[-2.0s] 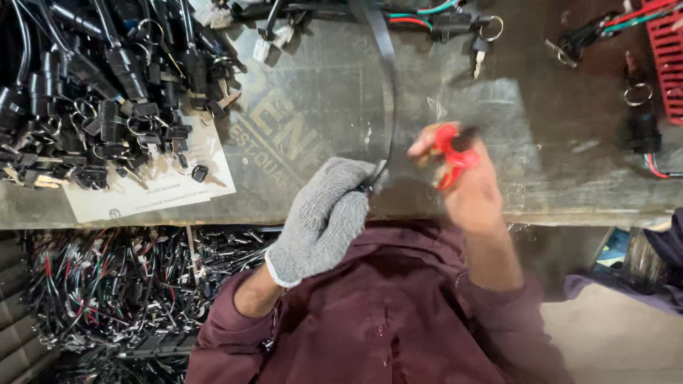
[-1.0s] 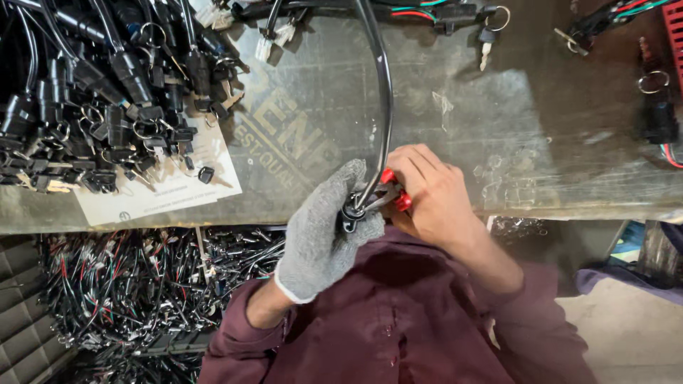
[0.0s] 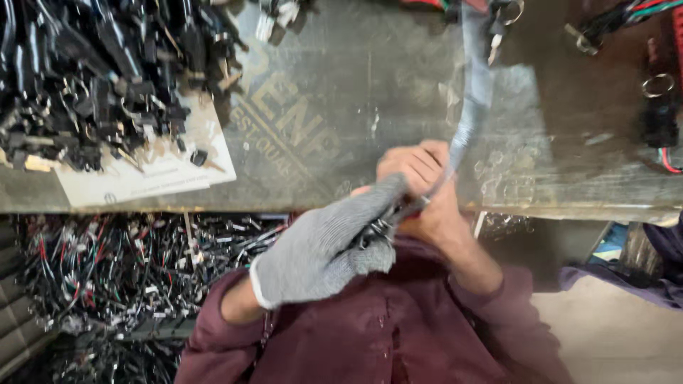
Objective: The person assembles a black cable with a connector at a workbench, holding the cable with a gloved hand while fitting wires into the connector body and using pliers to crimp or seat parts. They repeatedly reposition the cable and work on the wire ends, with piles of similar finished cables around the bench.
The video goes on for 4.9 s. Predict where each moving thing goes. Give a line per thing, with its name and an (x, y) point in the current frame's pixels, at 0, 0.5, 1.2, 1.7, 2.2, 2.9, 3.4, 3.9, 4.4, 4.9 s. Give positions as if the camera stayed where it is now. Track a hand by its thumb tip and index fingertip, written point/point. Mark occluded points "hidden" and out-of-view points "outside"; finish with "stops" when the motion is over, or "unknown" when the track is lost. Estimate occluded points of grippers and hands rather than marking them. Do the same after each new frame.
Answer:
red and yellow pliers: (412, 205) (407, 202) (415, 210) (430, 122) (438, 123) stops
black ignition switch cable: (461, 144) (472, 161) (470, 159) hidden hidden hidden hidden hidden hidden hidden
black ignition switch cable: hidden hidden hidden hidden hidden (325, 245) (394, 188) (339, 187) (298, 186) (265, 180)
left hand: (384, 250)/(390, 179) (375, 236)/(378, 172) (385, 255)/(398, 188) (188, 125)/(99, 54) (337, 161)/(322, 113) (362, 212)/(338, 163) (382, 228)/(382, 217) (395, 231)/(395, 207) (353, 185)/(342, 159) (362, 197)/(347, 159)
right hand: (369, 195)/(386, 176) (372, 202)/(389, 180) (377, 185)/(393, 178) (406, 105)/(441, 60) outside (366, 256)/(357, 230) (426, 258)/(407, 214) (675, 174)/(596, 206) (372, 184)/(370, 159) (373, 192)/(367, 160)

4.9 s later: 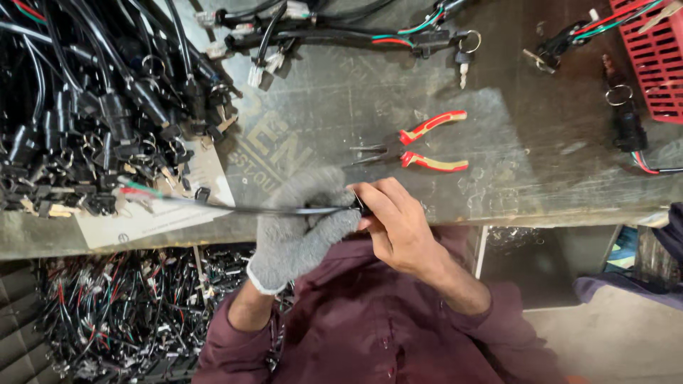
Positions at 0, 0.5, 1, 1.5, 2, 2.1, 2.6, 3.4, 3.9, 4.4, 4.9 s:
red and yellow pliers: (412, 147) (412, 147) (412, 147) (412, 147) (412, 147) (412, 147) (433, 149) (382, 199) (388, 194) (400, 209) (390, 216)
black ignition switch cable: (261, 210) (278, 205) (289, 132) (311, 236) (290, 138) (309, 122) (364, 106) (388, 127) (377, 111) (417, 117) (413, 116)
left hand: (351, 218)/(335, 185) (348, 215)/(328, 174) (361, 197)/(333, 169) (361, 271)/(371, 242) (361, 220)/(372, 184) (354, 204)/(364, 175) (348, 204)/(362, 183) (337, 220)/(346, 180) (362, 228)/(341, 177) (365, 232)/(347, 183) (348, 224)/(353, 183)
right hand: (365, 213)/(355, 184) (367, 212)/(358, 184) (376, 198)/(368, 201) (374, 246)/(367, 246) (376, 201)/(383, 182) (355, 217)/(376, 175) (403, 173)/(417, 150) (364, 198)/(379, 186) (384, 205)/(383, 175) (391, 205)/(405, 196) (375, 226)/(389, 205)

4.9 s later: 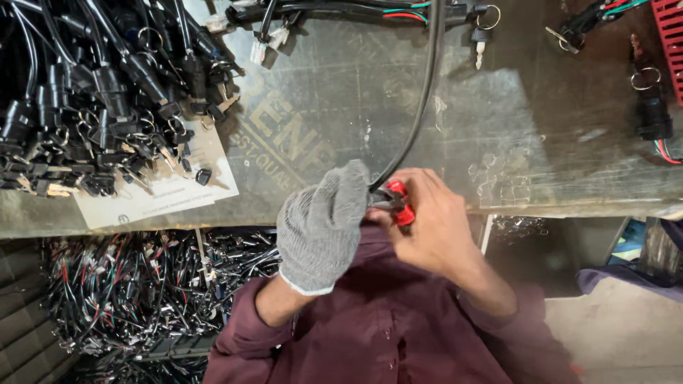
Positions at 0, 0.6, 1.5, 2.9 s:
red and yellow pliers: (398, 202) (395, 189) (417, 120) (417, 120)
black ignition switch cable: (426, 96) (440, 117) hidden hidden
black ignition switch cable: (365, 10) (365, 10) hidden (379, 224)
left hand: (354, 209)/(360, 166) (378, 232)/(367, 175) (336, 164)/(297, 115) (371, 239)/(378, 209)
right hand: (381, 212)/(396, 190) (372, 191)/(391, 177) outside (362, 177)/(359, 214)

